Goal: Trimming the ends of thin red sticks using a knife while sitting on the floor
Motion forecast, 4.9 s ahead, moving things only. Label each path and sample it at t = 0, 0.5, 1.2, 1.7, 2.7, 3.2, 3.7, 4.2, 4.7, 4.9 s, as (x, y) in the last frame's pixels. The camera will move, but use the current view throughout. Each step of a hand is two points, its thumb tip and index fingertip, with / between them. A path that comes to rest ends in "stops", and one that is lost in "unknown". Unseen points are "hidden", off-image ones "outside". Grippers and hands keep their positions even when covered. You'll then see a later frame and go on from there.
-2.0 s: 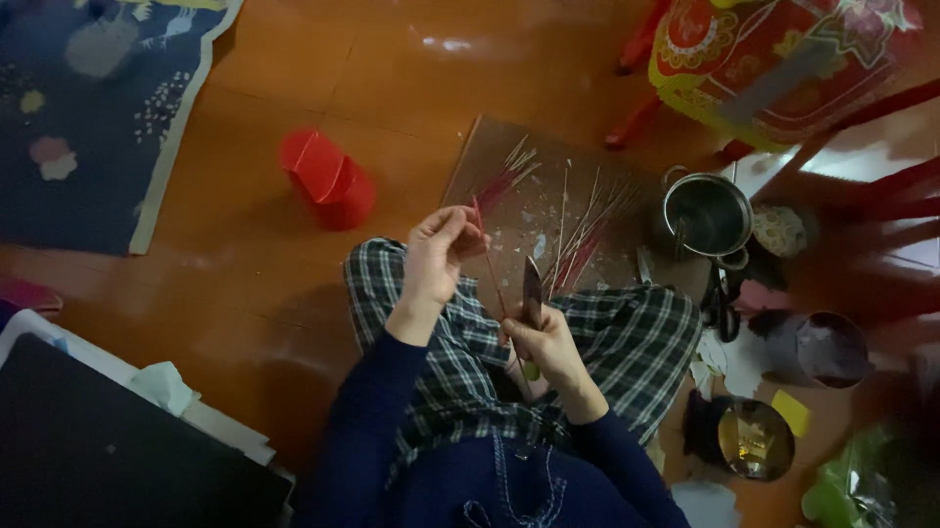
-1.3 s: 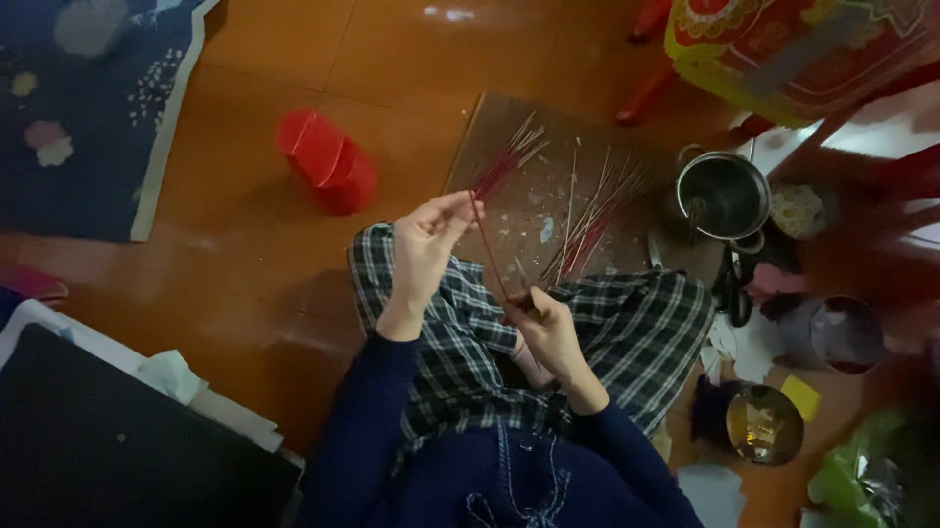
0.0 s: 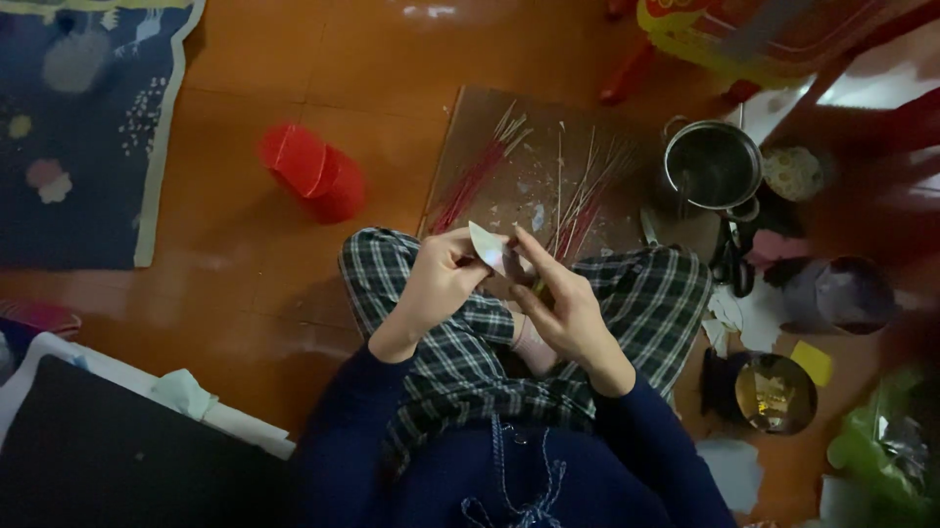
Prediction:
knife with green handle: (521, 273) (586, 261) (543, 295) (540, 294) (554, 319) (555, 323) (554, 322) (557, 321) (551, 322) (540, 350)
thin red stick: (493, 267) (498, 258) (501, 263) (497, 259) (527, 281) (530, 282) (532, 287) (536, 285) (529, 284) hidden
left hand: (502, 250)/(514, 246) (492, 262)/(499, 256) (496, 267)/(500, 264) (492, 258)/(492, 257) (529, 283)/(529, 276) (533, 289)/(528, 281) (540, 291)/(530, 292) (542, 289)/(533, 290) (538, 291)/(533, 294) (503, 322)/(503, 327)
right hand: (516, 288)/(519, 229) (585, 246)/(598, 205) (551, 278)/(516, 251) (546, 280)/(513, 253) (568, 312)/(516, 276) (566, 320)/(529, 289) (570, 314)/(544, 301) (571, 315)/(547, 283) (563, 308)/(547, 277) (549, 339)/(527, 319)

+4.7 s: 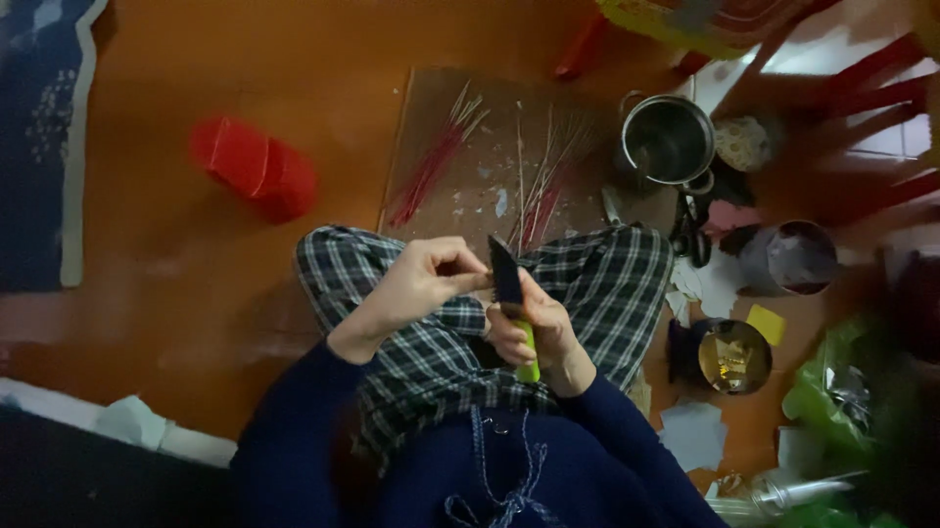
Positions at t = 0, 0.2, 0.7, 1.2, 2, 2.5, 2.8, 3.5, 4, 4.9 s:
knife with green handle: (514, 309) (504, 339) (492, 399) (482, 394) (484, 356) (480, 345) (491, 334) hidden hidden (576, 211)
thin red stick: (489, 274) hidden hidden hidden (459, 345) (495, 321) (509, 306) (481, 302) (432, 246) (529, 205)
left hand: (497, 282)/(493, 285) (466, 314)/(466, 320) (448, 385)/(441, 396) (450, 394)/(453, 389) (438, 348)/(447, 354) (452, 331)/(437, 347) (456, 326)/(458, 336) (479, 304)/(483, 284) (418, 233)/(416, 234) (517, 208)/(530, 198)
right hand: (525, 295)/(507, 264) (513, 328)/(490, 309) (502, 397)/(473, 392) (498, 397)/(454, 373) (494, 349)/(448, 334) (487, 332)/(480, 374) (493, 324)/(487, 366) (476, 312)/(462, 292) (485, 254)/(471, 249) (552, 198)/(564, 180)

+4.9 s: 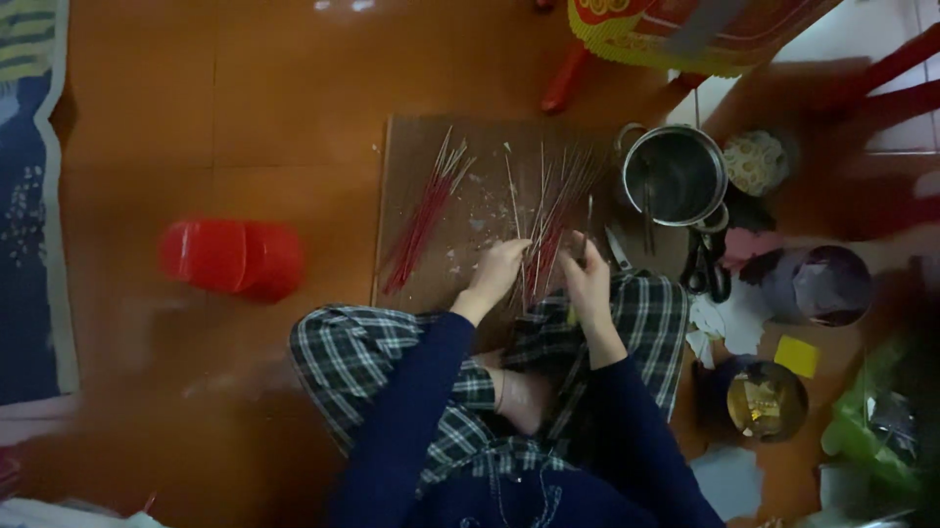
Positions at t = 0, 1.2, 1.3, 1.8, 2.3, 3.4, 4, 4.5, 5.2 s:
knife with green handle: (583, 261) (542, 265) (542, 265) (509, 250) (517, 317) (557, 419) (549, 451) outside outside
thin red stick: hidden (437, 194) (438, 189) (445, 180) (476, 299) (522, 380) (512, 401) (520, 521) hidden
left hand: (519, 253)/(533, 242) (434, 207)/(427, 208) (434, 206)/(428, 208) (458, 214)/(454, 212) (454, 269)/(452, 261) (516, 381)/(520, 378) (508, 399)/(502, 400) outside outside
right hand: (556, 250)/(567, 227) (537, 238)/(538, 225) (537, 237)/(539, 224) (495, 260)/(495, 267) (492, 337)/(498, 329) (569, 419)/(528, 377) (552, 452)/(518, 404) outside/(521, 516) outside

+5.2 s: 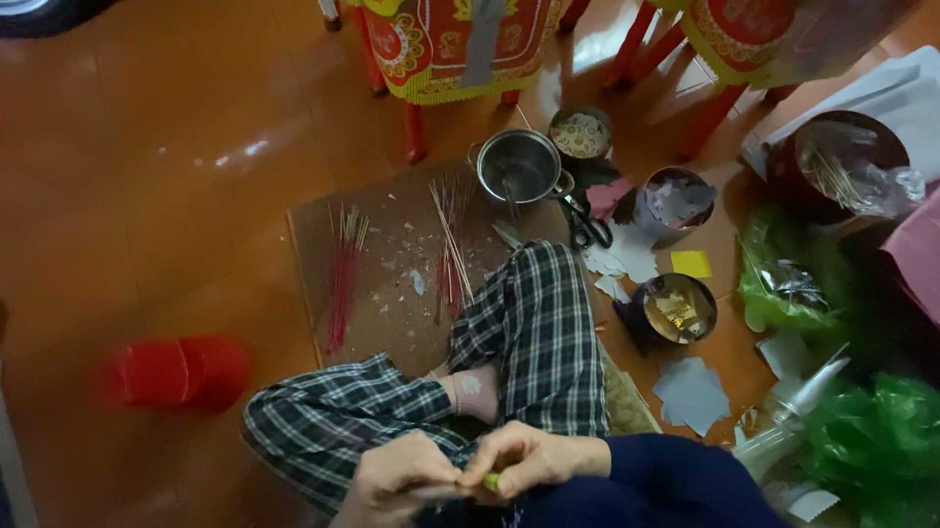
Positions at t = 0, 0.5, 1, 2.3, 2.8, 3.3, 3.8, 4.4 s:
knife with green handle: (467, 487) (457, 466) (463, 439) (447, 391) hidden hidden hidden (488, 298)
thin red stick: hidden hidden (442, 439) (464, 355) (382, 362) (337, 362) hidden hidden
left hand: (455, 489)/(463, 482) (444, 468)/(445, 464) (436, 442)/(439, 443) (432, 390)/(433, 396) (400, 371)/(399, 358) (303, 416)/(305, 410) (333, 321)/(325, 313) (332, 302)/(327, 299)
right hand: (504, 489)/(470, 482) (484, 468)/(442, 457) (473, 438)/(433, 430) (455, 381)/(426, 382) (416, 378)/(385, 353) (420, 334)/(407, 334) (434, 354)/(431, 353) (459, 278)/(467, 278)

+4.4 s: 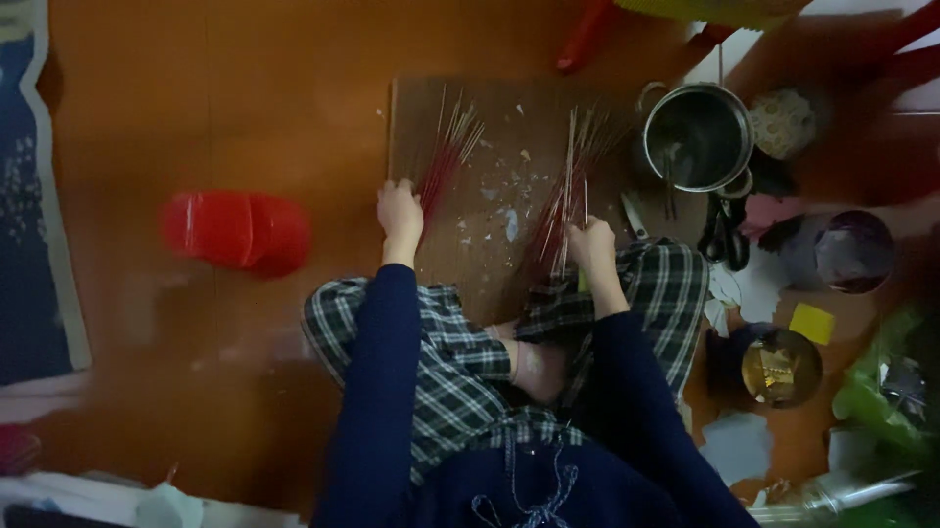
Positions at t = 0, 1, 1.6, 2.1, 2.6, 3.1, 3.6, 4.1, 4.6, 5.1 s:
knife with green handle: (583, 261) (532, 315) (562, 362) (562, 349) (560, 371) (558, 378) (590, 374) (599, 370) (605, 373) (602, 389)
thin red stick: hidden (469, 257) (534, 318) (536, 309) (529, 338) (543, 362) (571, 352) (582, 353) (580, 349) (577, 358)
left hand: (414, 196)/(409, 190) (445, 212)/(447, 200) (522, 321)/(534, 308) (526, 316)/(537, 308) (533, 336)/(524, 345) (559, 380)/(548, 383) (572, 365)/(573, 357) (583, 362)/(587, 360) (573, 362)/(579, 361) (573, 365)/(576, 363)
right hand: (563, 228)/(568, 229) (509, 334)/(510, 335) (577, 363)/(548, 310) (576, 351)/(545, 304) (574, 367)/(546, 324) (574, 380)/(547, 359) (611, 374)/(591, 353) (619, 367)/(578, 343) (624, 374)/(579, 334) (617, 385)/(575, 346)

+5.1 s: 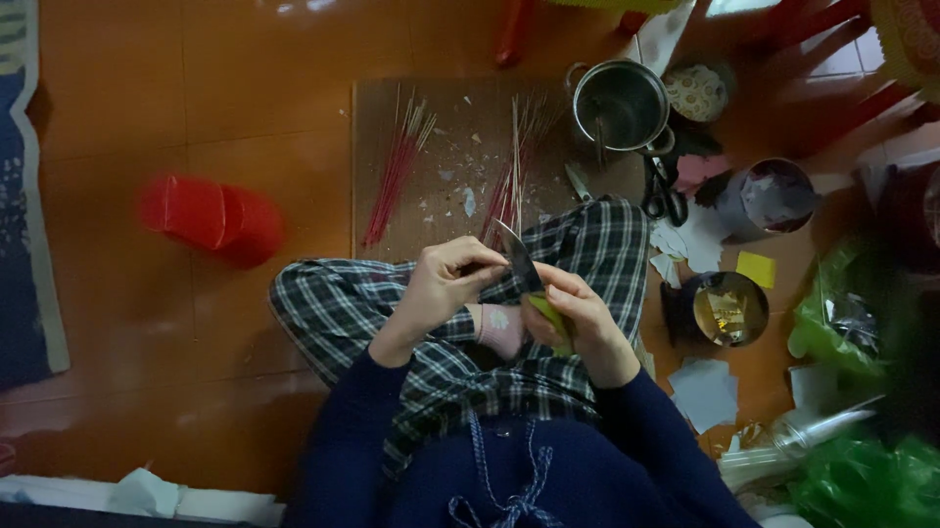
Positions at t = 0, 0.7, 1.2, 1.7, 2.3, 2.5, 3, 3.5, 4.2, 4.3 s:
knife with green handle: (535, 292) (530, 297) (532, 294) (532, 291) (535, 296) (534, 297) (514, 289) (499, 298) (499, 294) (489, 294)
thin red stick: (508, 265) (504, 272) (507, 265) (511, 260) (516, 269) (515, 277) (501, 278) (489, 290) (497, 284) (506, 284)
left hand: (505, 271)/(507, 268) (505, 277)/(505, 277) (513, 270)/(510, 269) (515, 265)/(512, 262) (515, 274)/(512, 272) (516, 277)/(513, 280) (508, 287)/(501, 285) (505, 295)/(487, 298) (486, 297)/(479, 301) (501, 301)/(491, 302)
right hand: (546, 285)/(507, 257) (545, 292)/(510, 284) (548, 285)/(516, 275) (550, 285)/(514, 274) (552, 301)/(522, 288) (551, 300)/(534, 291) (531, 289)/(526, 273) (516, 293)/(496, 273) (515, 288)/(483, 264) (508, 291)/(473, 265)

